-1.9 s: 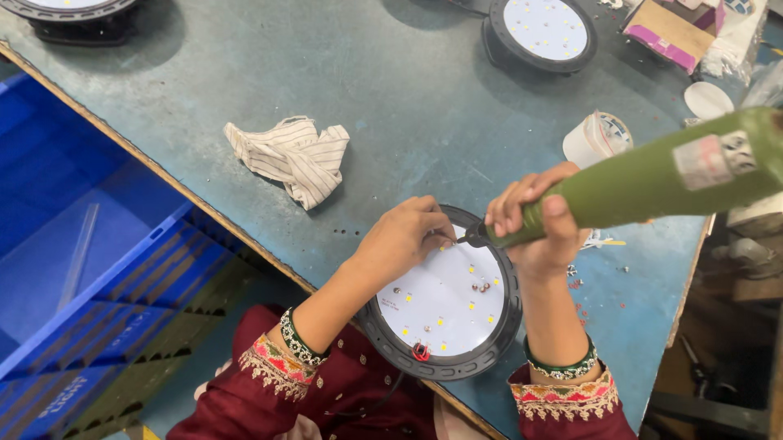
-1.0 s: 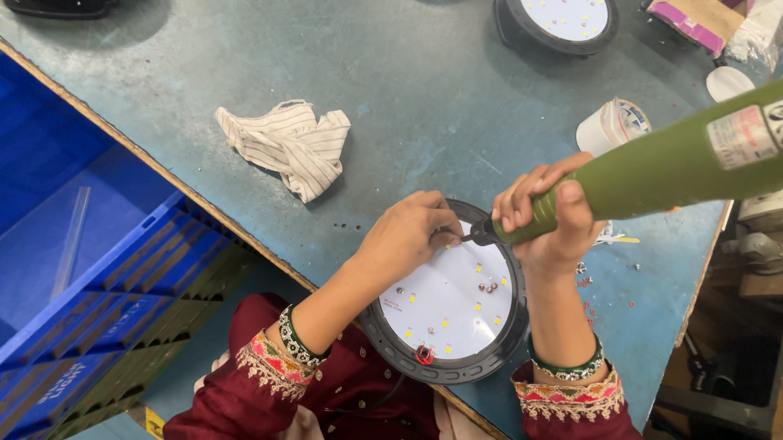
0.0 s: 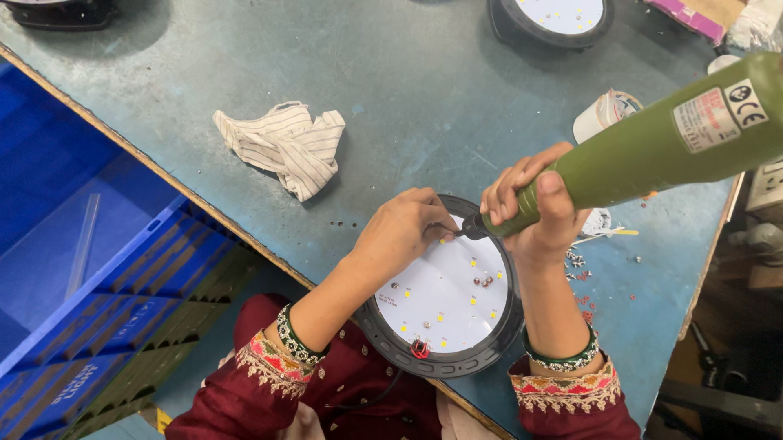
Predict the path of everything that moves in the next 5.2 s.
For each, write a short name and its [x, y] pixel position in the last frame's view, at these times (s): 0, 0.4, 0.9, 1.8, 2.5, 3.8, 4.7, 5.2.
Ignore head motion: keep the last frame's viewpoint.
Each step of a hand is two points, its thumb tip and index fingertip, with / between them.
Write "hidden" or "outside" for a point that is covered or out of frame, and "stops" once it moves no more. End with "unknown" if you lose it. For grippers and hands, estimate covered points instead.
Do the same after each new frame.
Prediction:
green electric screwdriver: [630, 154] [625, 159] [631, 175] [629, 173] [628, 171] [614, 178] [782, 238] [763, 313]
round black LED lamp with white board: [440, 287] [440, 287] [440, 287] [440, 287] [440, 287] [444, 282] [442, 272] [443, 270]
left hand: [445, 235]/[451, 231] [444, 234]/[450, 228] [449, 238]/[453, 232] [450, 238]/[454, 231] [446, 237]/[455, 231] [434, 209]/[442, 203] [477, 272]/[475, 264] [473, 301]/[470, 294]
right hand: [546, 176]/[530, 177] [541, 183]/[525, 183] [559, 188]/[539, 189] [555, 183]/[536, 189] [546, 184]/[531, 188] [529, 200]/[519, 195] [654, 255]/[633, 242] [641, 322]/[624, 296]

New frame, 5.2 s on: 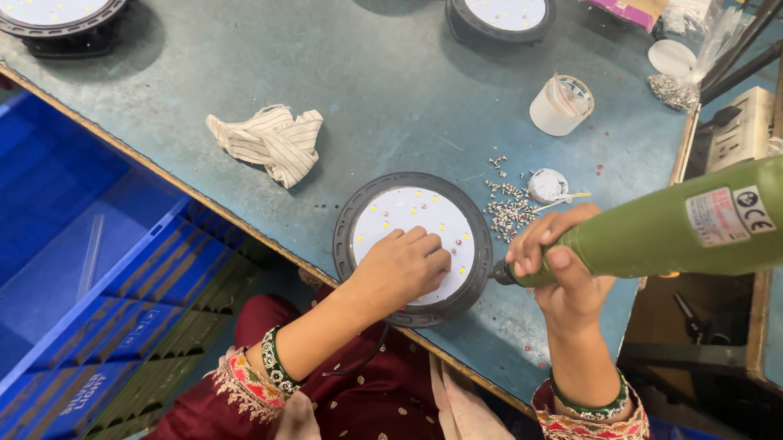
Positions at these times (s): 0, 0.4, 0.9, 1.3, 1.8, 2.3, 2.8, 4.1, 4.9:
green electric screwdriver: [655, 232] [645, 231] stops
left hand: [440, 274]/[436, 267] [442, 277]/[437, 268] [434, 288]/[444, 284] [431, 277]/[452, 263] [438, 286]/[441, 270] [438, 284]/[439, 264] [439, 286]/[446, 264] [427, 277]/[438, 267] [428, 279]/[432, 274]
right hand: [558, 253]/[552, 240] [546, 254]/[541, 236] stops

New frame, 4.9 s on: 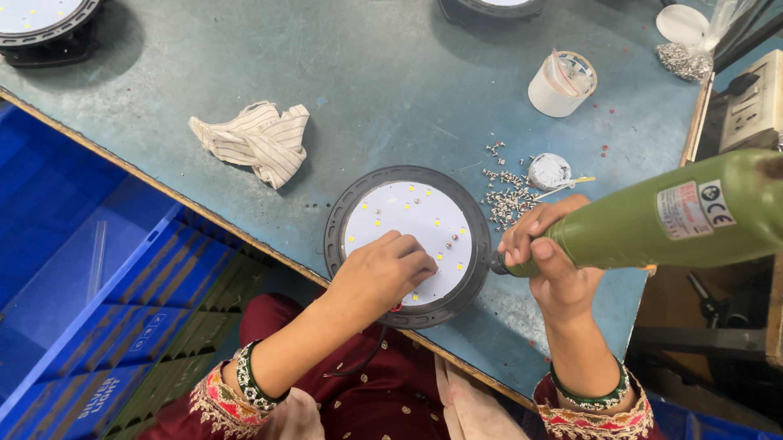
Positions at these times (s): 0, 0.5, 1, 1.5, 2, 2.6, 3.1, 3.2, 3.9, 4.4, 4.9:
green electric screwdriver: [644, 224] [642, 226] [645, 238] [599, 236] [579, 214] [572, 223] [571, 221] [571, 219] [565, 223] [563, 221] [582, 231]
left hand: [423, 276]/[426, 271] [426, 273]/[432, 269] [442, 280]/[444, 267] [437, 277]/[440, 270] stops
right hand: [541, 246]/[542, 228] [540, 248]/[541, 229] [549, 261]/[539, 240] [539, 261]/[516, 248] [505, 246]/[491, 235] [501, 245]/[491, 239] [501, 238]/[492, 235] [502, 239]/[491, 237] [502, 242]/[491, 238] [501, 240]/[491, 237] [553, 239]/[530, 232]

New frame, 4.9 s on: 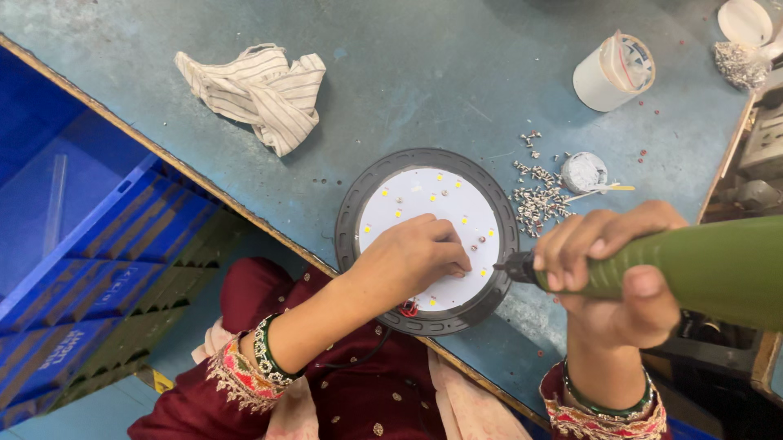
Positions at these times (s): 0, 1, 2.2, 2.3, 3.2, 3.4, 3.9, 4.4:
green electric screwdriver: [679, 271] [764, 271] [691, 244] [692, 264] [658, 285] [658, 282] stops
right hand: [643, 276]/[602, 256] [740, 272]/[692, 244] [570, 281]/[556, 247] [571, 280]/[562, 247] [588, 301]/[546, 273] [587, 297]/[543, 270] [592, 306]/[546, 282] [605, 299]/[552, 274]

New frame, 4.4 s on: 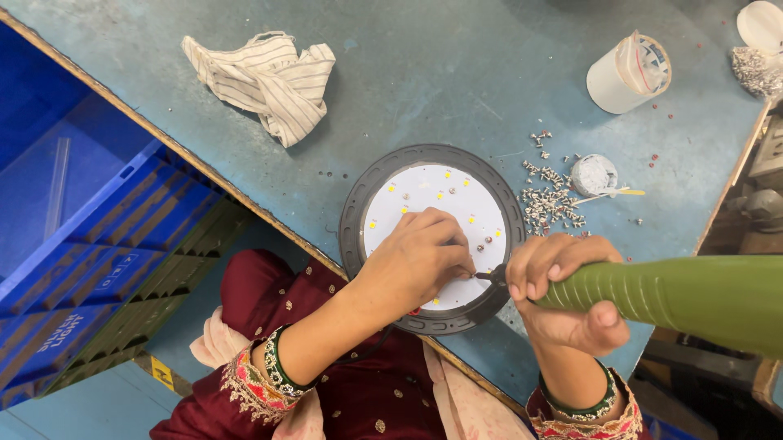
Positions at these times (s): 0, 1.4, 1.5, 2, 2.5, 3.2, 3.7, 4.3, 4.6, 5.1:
green electric screwdriver: [658, 295] [653, 278] [652, 276] [652, 277] [649, 276] [677, 302] [712, 283] outside outside outside
left hand: [463, 278]/[466, 274] [463, 278]/[467, 272] [463, 278]/[467, 272] [464, 276]/[465, 270] [464, 276]/[466, 270] [467, 268]/[473, 262] [496, 271]/[503, 258] [494, 258]/[495, 252] [477, 261]/[484, 255] [463, 263]/[469, 251]
right hand: [608, 311]/[555, 281] [591, 297]/[540, 272] [592, 296]/[541, 271] [594, 298]/[543, 272] [589, 296]/[539, 271] [669, 327]/[605, 283] [677, 302]/[618, 257] outside/[752, 252] outside/[761, 250] [758, 255]/[713, 242]

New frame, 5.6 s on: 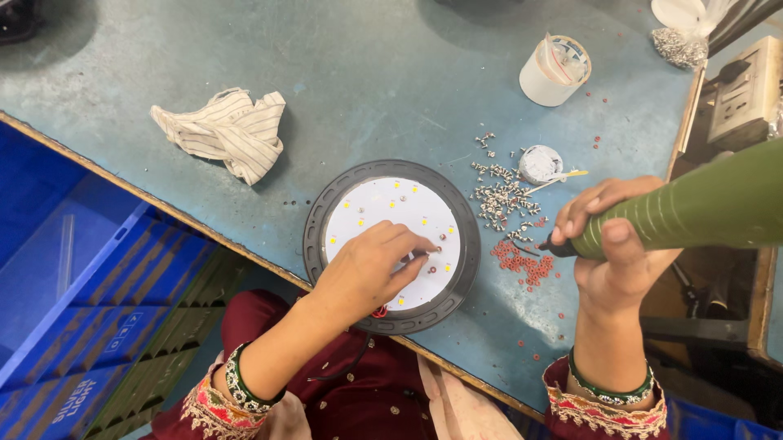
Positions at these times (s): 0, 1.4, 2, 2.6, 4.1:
green electric screwdriver: [675, 215] [636, 235] [632, 242] [588, 264] [569, 248]
left hand: [420, 263]/[428, 250] [419, 280]/[429, 267] [417, 282]/[428, 275] [424, 283]/[426, 279] [424, 282]/[425, 278]
right hand: [615, 224]/[601, 213] [540, 272]/[521, 244] [534, 281]/[508, 252] [536, 302]/[489, 268] [535, 281]/[488, 263]

